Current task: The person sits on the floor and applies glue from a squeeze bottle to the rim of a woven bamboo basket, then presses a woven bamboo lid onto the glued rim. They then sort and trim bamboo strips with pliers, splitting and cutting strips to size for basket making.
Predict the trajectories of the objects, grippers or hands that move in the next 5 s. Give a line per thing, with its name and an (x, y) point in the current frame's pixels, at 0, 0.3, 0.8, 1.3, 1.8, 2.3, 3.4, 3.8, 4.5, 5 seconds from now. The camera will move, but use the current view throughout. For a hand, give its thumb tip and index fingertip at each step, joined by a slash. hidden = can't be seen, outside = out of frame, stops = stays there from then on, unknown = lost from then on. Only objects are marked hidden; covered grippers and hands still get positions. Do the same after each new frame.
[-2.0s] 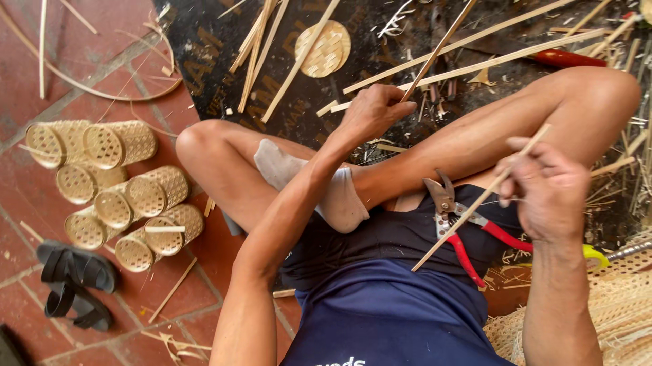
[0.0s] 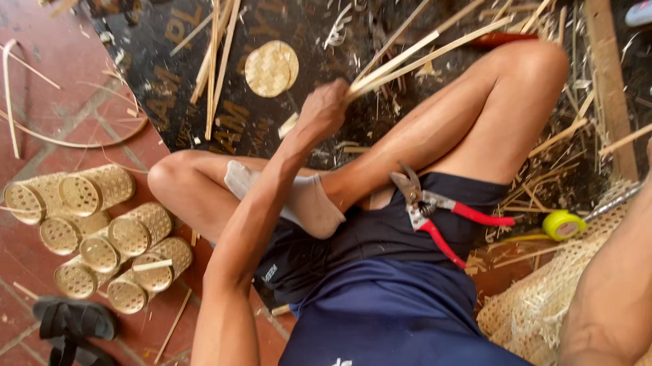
short single bamboo strip: (628, 140) (429, 135) hidden hidden hidden hidden hidden hidden hidden hidden
bunch of bamboo strips: (392, 69) (362, 52) outside (306, 19) (273, 30) (303, 25) (291, 20) (244, 1) outside (288, 36)
left hand: (344, 94)/(346, 90) (315, 114)/(318, 114) (342, 84)/(344, 72) (319, 74)/(317, 58) (308, 71)/(306, 71) (322, 83)/(316, 71) (315, 85)/(311, 70) (276, 47)/(281, 38) (296, 46)/(287, 18) (303, 52)/(299, 45)
right hand: (645, 103)/(644, 111) (443, 117)/(438, 109) (336, 69)/(337, 55) (308, 90)/(305, 74) (312, 94)/(324, 92) (317, 104)/(314, 92) (312, 108)/(314, 96) (305, 104)/(310, 105) (310, 89)/(322, 80) (305, 81)/(308, 77)

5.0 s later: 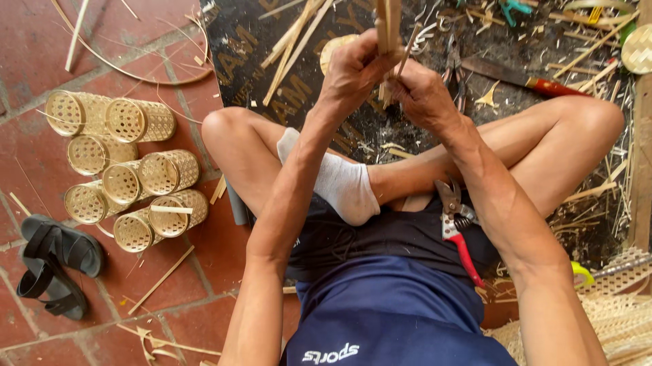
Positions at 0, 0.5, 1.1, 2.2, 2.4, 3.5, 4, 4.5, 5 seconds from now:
red-handled pruning shears: (455, 224) (455, 224) (455, 224) (455, 224) (455, 224) (475, 248) (501, 255) (514, 271) (515, 276)
bunch of bamboo strips: (388, 36) (399, 55) (395, 52) (423, 44) (413, 22) (434, 147) (499, 189) (551, 233) (564, 244)
left hand: (399, 53)/(397, 45) (404, 67)/(403, 60) (402, 57)/(397, 49) (412, 66)/(423, 57) (412, 38)/(428, 26) (431, 157)/(434, 168) (459, 202)/(464, 207) (495, 232)/(512, 231) (501, 239)/(503, 246)
right hand: (385, 81)/(388, 78) (382, 87)/(389, 86) (379, 90)/(384, 90) (377, 84)/(376, 81) (373, 102)/(371, 101) (465, 274)/(498, 235) (485, 281)/(506, 230) (491, 297)/(517, 248) (490, 294)/(518, 250)

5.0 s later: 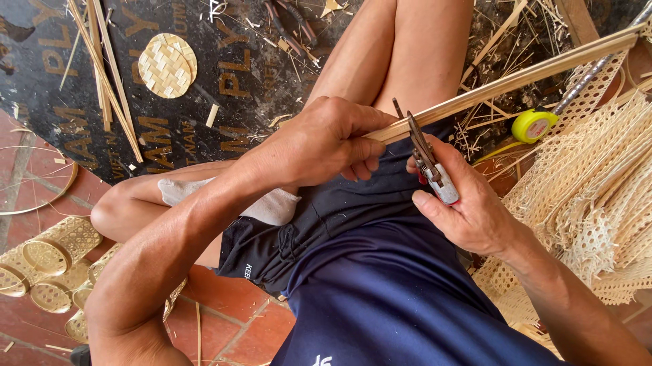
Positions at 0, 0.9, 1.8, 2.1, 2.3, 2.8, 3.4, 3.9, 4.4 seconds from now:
red-handled pruning shears: (430, 165) (375, 123) stops
short single bamboo strip: hidden hidden (379, 118) (384, 122) (386, 113) (376, 75) (338, 118) (341, 129) (341, 126)
bunch of bamboo strips: (402, 128) (297, 167) outside (81, 44) (68, 16) (51, 43) stops
left hand: (379, 146)/(391, 148) (360, 80)/(373, 84) outside (99, 8)/outside (118, 60)/(78, 33) (85, 57)/(51, 36) (175, 115)/(180, 116) (186, 135)/(196, 127) (176, 125)/(184, 116)
right hand: (417, 197)/(421, 135) (395, 92)/(398, 84) outside (427, 3)/(426, 19) outside/(426, 13) outside (409, 17)/(399, 15) (398, 27)/(385, 23) (394, 28)/(383, 23)

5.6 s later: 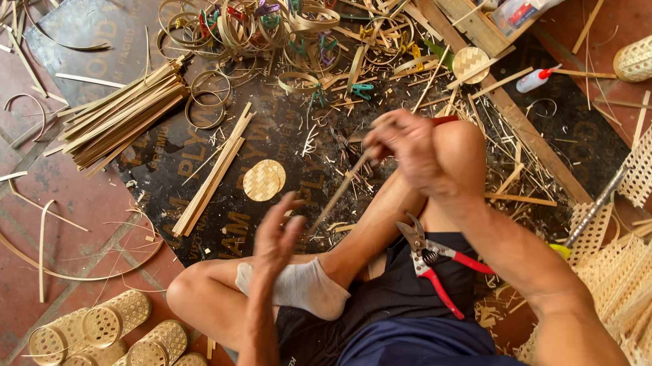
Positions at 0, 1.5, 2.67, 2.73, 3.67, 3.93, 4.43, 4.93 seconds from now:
short single bamboo strip: (344, 184) (311, 167) (302, 163) (300, 163) (303, 168) (304, 178) (306, 165) (306, 167)
left hand: (296, 218)/(292, 200) (309, 206)/(317, 202) (301, 205)/(309, 198) (301, 205)/(309, 198) (304, 210)/(312, 204) (306, 216)/(314, 211) (308, 209)/(316, 202) (308, 209)/(317, 203)
right hand: (385, 120)/(377, 125) outside outside outside unknown

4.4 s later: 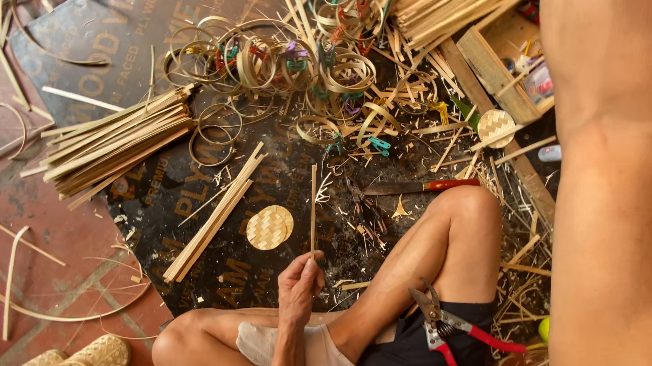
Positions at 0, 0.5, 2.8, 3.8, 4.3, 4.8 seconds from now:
short single bamboo strip: (314, 213) (314, 216) (291, 201) (260, 188) (279, 186) hidden
bunch of bamboo strips: hidden (485, 52) hidden (297, 213) (308, 223) (295, 201)
left hand: (312, 263)/(321, 254) (313, 265)/(322, 257) (311, 245)/(315, 235) (278, 196)/(276, 180) (287, 204)/(286, 182) unknown
right hand: (481, 16)/(488, 22) (493, 10)/(496, 19) unknown

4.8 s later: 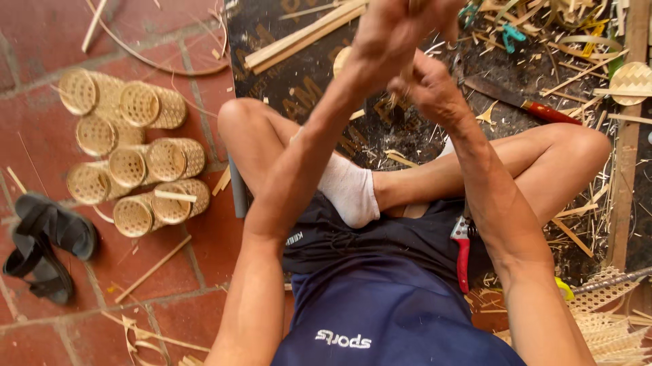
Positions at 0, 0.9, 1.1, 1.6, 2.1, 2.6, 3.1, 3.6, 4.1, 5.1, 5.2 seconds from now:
bunch of bamboo strips: (410, 46) (468, 37) (454, 34) (407, 68) (412, 65) (413, 97) (414, 94) (424, 68) (433, 54) (362, 126) (334, 132)
right hand: (392, 78)/(389, 69) (396, 81)/(398, 68) (396, 79)/(395, 68) (404, 95)/(400, 97) (403, 102)/(403, 101) (403, 108)/(402, 99) (399, 115)/(393, 115) (406, 102)/(407, 100) (391, 95)/(396, 90) (431, 248)/(466, 213) (443, 259)/(483, 220)

